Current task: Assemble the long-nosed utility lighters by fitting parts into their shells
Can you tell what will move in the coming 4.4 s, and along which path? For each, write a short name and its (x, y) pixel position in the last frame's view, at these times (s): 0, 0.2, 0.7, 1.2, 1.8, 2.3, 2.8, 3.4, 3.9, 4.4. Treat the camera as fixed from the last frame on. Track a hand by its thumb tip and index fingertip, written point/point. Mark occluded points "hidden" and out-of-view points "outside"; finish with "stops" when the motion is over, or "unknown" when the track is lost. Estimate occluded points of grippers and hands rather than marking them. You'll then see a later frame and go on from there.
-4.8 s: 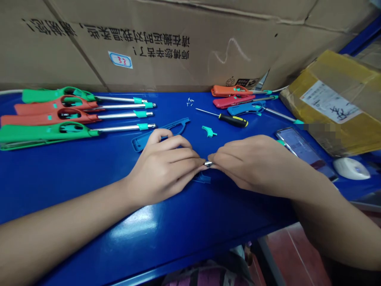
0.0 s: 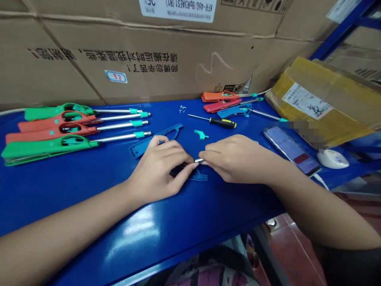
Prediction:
lighter inner assembly with metal tube and white wires: (198, 160) (198, 162) (197, 163) (201, 163) (204, 166) (200, 162) (200, 160) stops
left hand: (197, 164)/(193, 167) (197, 165)/(191, 169) (197, 165)/(191, 168) (194, 174)/(195, 171) (197, 173)/(196, 170) (198, 168)/(196, 168) (197, 165)/(198, 163) stops
right hand: (209, 161)/(207, 163) (208, 163)/(210, 166) (211, 163)/(209, 167) (199, 168)/(212, 167) (202, 169)/(213, 167) (207, 162)/(207, 167) (206, 159)/(206, 162) (207, 158)/(206, 162) (211, 155)/(213, 161) (205, 159)/(206, 163)

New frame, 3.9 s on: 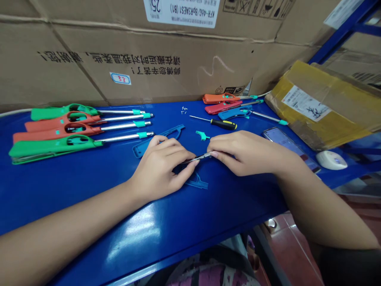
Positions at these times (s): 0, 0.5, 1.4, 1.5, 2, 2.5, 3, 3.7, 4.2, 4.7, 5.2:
right hand: (213, 155)/(214, 161) (207, 159)/(208, 163) (207, 162)/(206, 165) (207, 162)/(206, 165) (208, 163)/(205, 165) (210, 165)/(206, 162) (208, 161)/(204, 163) (207, 159)/(204, 162) (207, 161)/(205, 163) stops

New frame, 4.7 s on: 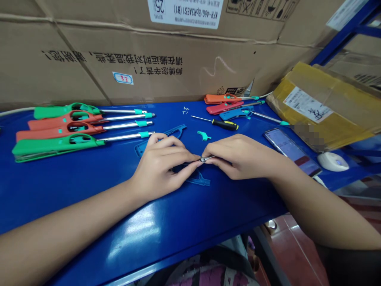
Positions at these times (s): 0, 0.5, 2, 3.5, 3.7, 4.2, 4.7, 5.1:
lighter inner assembly with metal tube and white wires: (203, 160) (202, 161) (204, 166) (203, 166) (203, 164) (207, 175) (205, 175) (204, 159)
left hand: (200, 163)/(202, 162) (198, 163)/(200, 164) (203, 173)/(200, 168) (203, 176)/(200, 168) (198, 175)/(200, 170) (198, 182)/(202, 175) (199, 182)/(197, 185) (200, 167)/(199, 165)
right hand: (209, 161)/(207, 163) (208, 163)/(206, 165) (210, 167)/(208, 169) (205, 173)/(205, 168) (199, 174)/(211, 167) (202, 180)/(220, 179) (207, 177)/(222, 178) (209, 164)/(210, 169)

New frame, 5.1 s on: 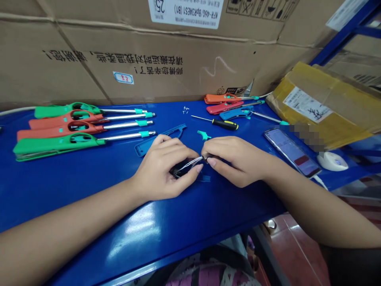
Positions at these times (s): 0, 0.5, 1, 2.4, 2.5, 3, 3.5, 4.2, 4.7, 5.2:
left hand: (200, 166)/(199, 164) (196, 159)/(197, 157) (196, 158)/(199, 159) (198, 161)/(198, 162) (197, 160)/(196, 163) (197, 163)/(197, 164) (197, 161)/(196, 164) (199, 162)/(196, 163) (199, 165)/(194, 166) (199, 171)/(200, 158)
right hand: (208, 163)/(210, 167) (204, 158)/(205, 161) (205, 159)/(208, 161) (206, 161)/(209, 163) (206, 160)/(209, 163) (205, 161)/(208, 164) (205, 162)/(207, 165) (206, 162)/(208, 164) (205, 165)/(208, 168) (205, 160)/(208, 164)

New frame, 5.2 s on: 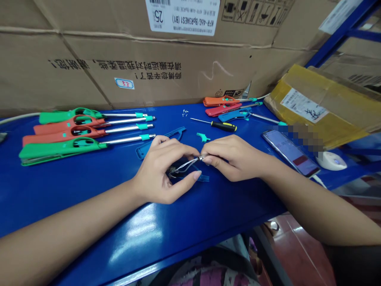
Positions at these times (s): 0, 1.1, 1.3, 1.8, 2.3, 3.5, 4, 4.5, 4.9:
left hand: (199, 172)/(199, 160) (198, 162)/(200, 159) stops
right hand: (204, 161)/(207, 166) (205, 160)/(212, 165) (205, 158)/(213, 163) (206, 160)/(213, 165) (204, 162)/(210, 167) (206, 158)/(206, 159) stops

